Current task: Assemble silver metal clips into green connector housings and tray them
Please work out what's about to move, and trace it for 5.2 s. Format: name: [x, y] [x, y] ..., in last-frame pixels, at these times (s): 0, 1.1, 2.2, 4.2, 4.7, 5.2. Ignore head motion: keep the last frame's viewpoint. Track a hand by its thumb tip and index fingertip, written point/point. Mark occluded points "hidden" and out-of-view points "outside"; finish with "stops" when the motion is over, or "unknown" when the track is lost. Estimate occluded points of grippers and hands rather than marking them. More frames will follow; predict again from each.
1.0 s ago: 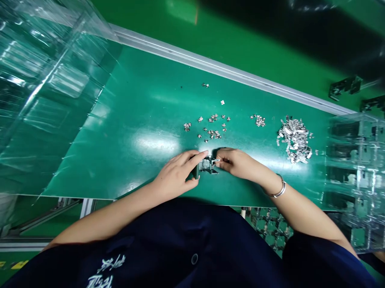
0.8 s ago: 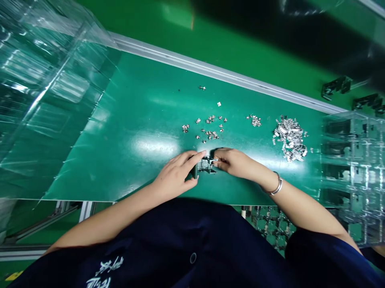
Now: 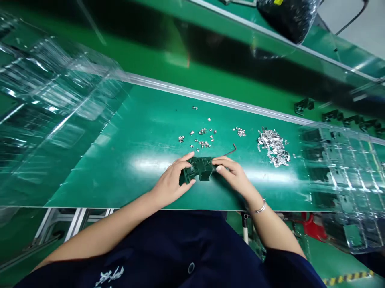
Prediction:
green connector housing: [197, 169] [205, 183] [195, 174] hidden hidden [293, 104]
left hand: [191, 178]/[191, 167] [194, 170]/[199, 167] [192, 167]/[201, 162] [14, 141]/[32, 141] outside outside/[8, 116]
right hand: [215, 167]/[211, 166] [240, 153]/[236, 150] [202, 166]/[200, 167] unknown

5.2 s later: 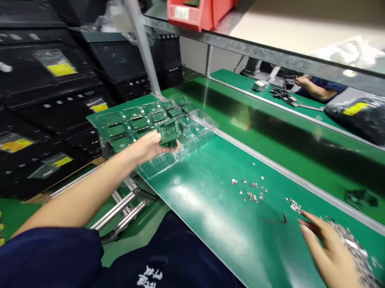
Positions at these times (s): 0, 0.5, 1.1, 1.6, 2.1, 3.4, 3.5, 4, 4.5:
green connector housing: [169, 133] [243, 226] [249, 218] [249, 218] [249, 218] [243, 223] [242, 223] [242, 223] [246, 224]
small silver metal clip: hidden hidden hidden [243, 224] [245, 239] [250, 224] [250, 225] [251, 224] hidden
left hand: [169, 134]/[180, 137] [235, 193]/[233, 197] [247, 161]/[249, 163] [243, 227]/[246, 224] [252, 245]/[240, 234] [242, 230]/[251, 216] [241, 231]/[251, 218] [239, 230]/[252, 218] [246, 221]/[253, 218]
right hand: [290, 224]/[289, 206] [236, 237]/[243, 212] [268, 229]/[273, 210] [251, 247]/[252, 229] [246, 242]/[244, 240] [252, 226]/[252, 228] stops

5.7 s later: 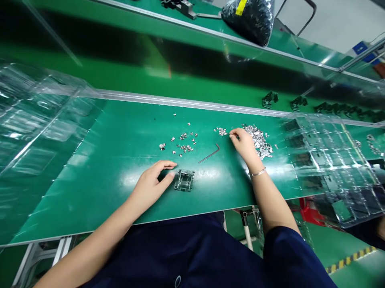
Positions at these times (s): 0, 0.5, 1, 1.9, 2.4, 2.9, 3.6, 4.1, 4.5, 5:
L-shaped hex key: [211, 154] [211, 154] [211, 154] [211, 154] [211, 154] [211, 154] [211, 154] [211, 154] [203, 160] [196, 170]
small silver metal clip: hidden hidden [224, 138] [188, 198] [193, 180] hidden hidden hidden hidden hidden
left hand: [174, 173]/[177, 166] [173, 170]/[175, 167] [172, 173]/[175, 170] [187, 202]/[190, 203] [185, 190]/[190, 171] [184, 191]/[189, 177] [182, 185]/[185, 178] [180, 179]/[181, 167] [183, 188]/[181, 167] [180, 189]/[178, 169]
right hand: [228, 138]/[226, 138] [229, 137]/[226, 136] [226, 139]/[225, 138] [188, 199]/[190, 200] [197, 181]/[196, 183] [194, 181]/[192, 184] [189, 179]/[188, 182] [193, 172]/[191, 175] [206, 158]/[205, 159] [197, 170]/[196, 173]

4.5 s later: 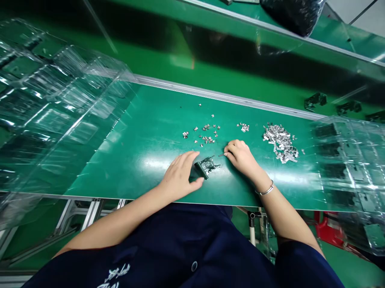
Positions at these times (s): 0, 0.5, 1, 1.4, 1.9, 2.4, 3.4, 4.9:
green connector housing: [206, 166] [203, 167] [204, 167] [203, 166] [205, 164] [200, 169] [215, 166] [200, 169]
L-shaped hex key: [223, 154] [216, 162] [216, 164] [217, 163] [231, 149] stops
flat silver metal clip: hidden hidden hidden hidden hidden [278, 156] [228, 165] [204, 161]
left hand: [201, 176]/[202, 156] [197, 177]/[198, 158] [198, 177]/[199, 159] [197, 175]/[198, 158] [201, 174]/[203, 151] [197, 177]/[198, 154] [222, 166]/[221, 167] [199, 163]/[208, 157]
right hand: [226, 152]/[224, 153] [216, 162]/[215, 165] [216, 165]/[216, 168] [217, 163]/[214, 165] [208, 177]/[205, 175] [281, 158]/[279, 158] [233, 165]/[234, 164] [208, 163]/[206, 165]

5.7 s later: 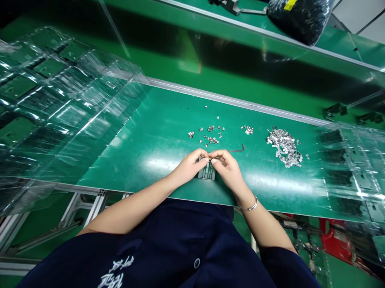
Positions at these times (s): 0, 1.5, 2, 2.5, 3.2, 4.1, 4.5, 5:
green connector housing: [206, 169] hidden hidden [314, 99] stops
green connector housing: hidden hidden [17, 124] [134, 135] [215, 167] [215, 167] [214, 167] [209, 175]
small silver metal clip: hidden hidden hidden hidden hidden [216, 190] [231, 168] [218, 174]
left hand: [207, 159]/[208, 159] [25, 124]/[41, 124] [32, 129]/[29, 115] [120, 155]/[124, 155] [204, 107]/[208, 106] [216, 190]/[213, 193] [217, 179]/[216, 155] [211, 182]/[217, 168]

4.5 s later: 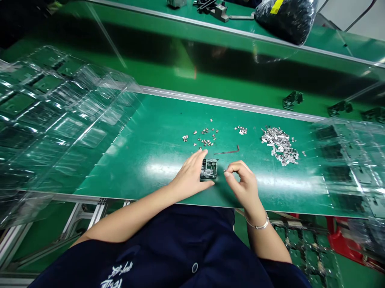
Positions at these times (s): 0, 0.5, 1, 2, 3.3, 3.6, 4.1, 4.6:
green connector housing: [209, 170] [204, 178] [204, 178] [206, 171] [203, 176] [203, 176] [200, 172] [199, 171]
small silver metal clip: [224, 170] [212, 176] [212, 174] hidden hidden hidden hidden hidden
left hand: [212, 182]/[210, 158] [206, 185]/[211, 171] [206, 184]/[212, 169] [206, 171]/[210, 162] [196, 165]/[198, 163] [198, 170]/[201, 159] [202, 182]/[203, 159] [199, 180]/[200, 160]
right hand: [225, 175]/[225, 178] [215, 176]/[213, 178] [214, 174]/[214, 176] [212, 168]/[210, 169] [247, 137]/[245, 139] [251, 139]/[252, 141] [237, 148]/[237, 151] [244, 152]/[245, 154]

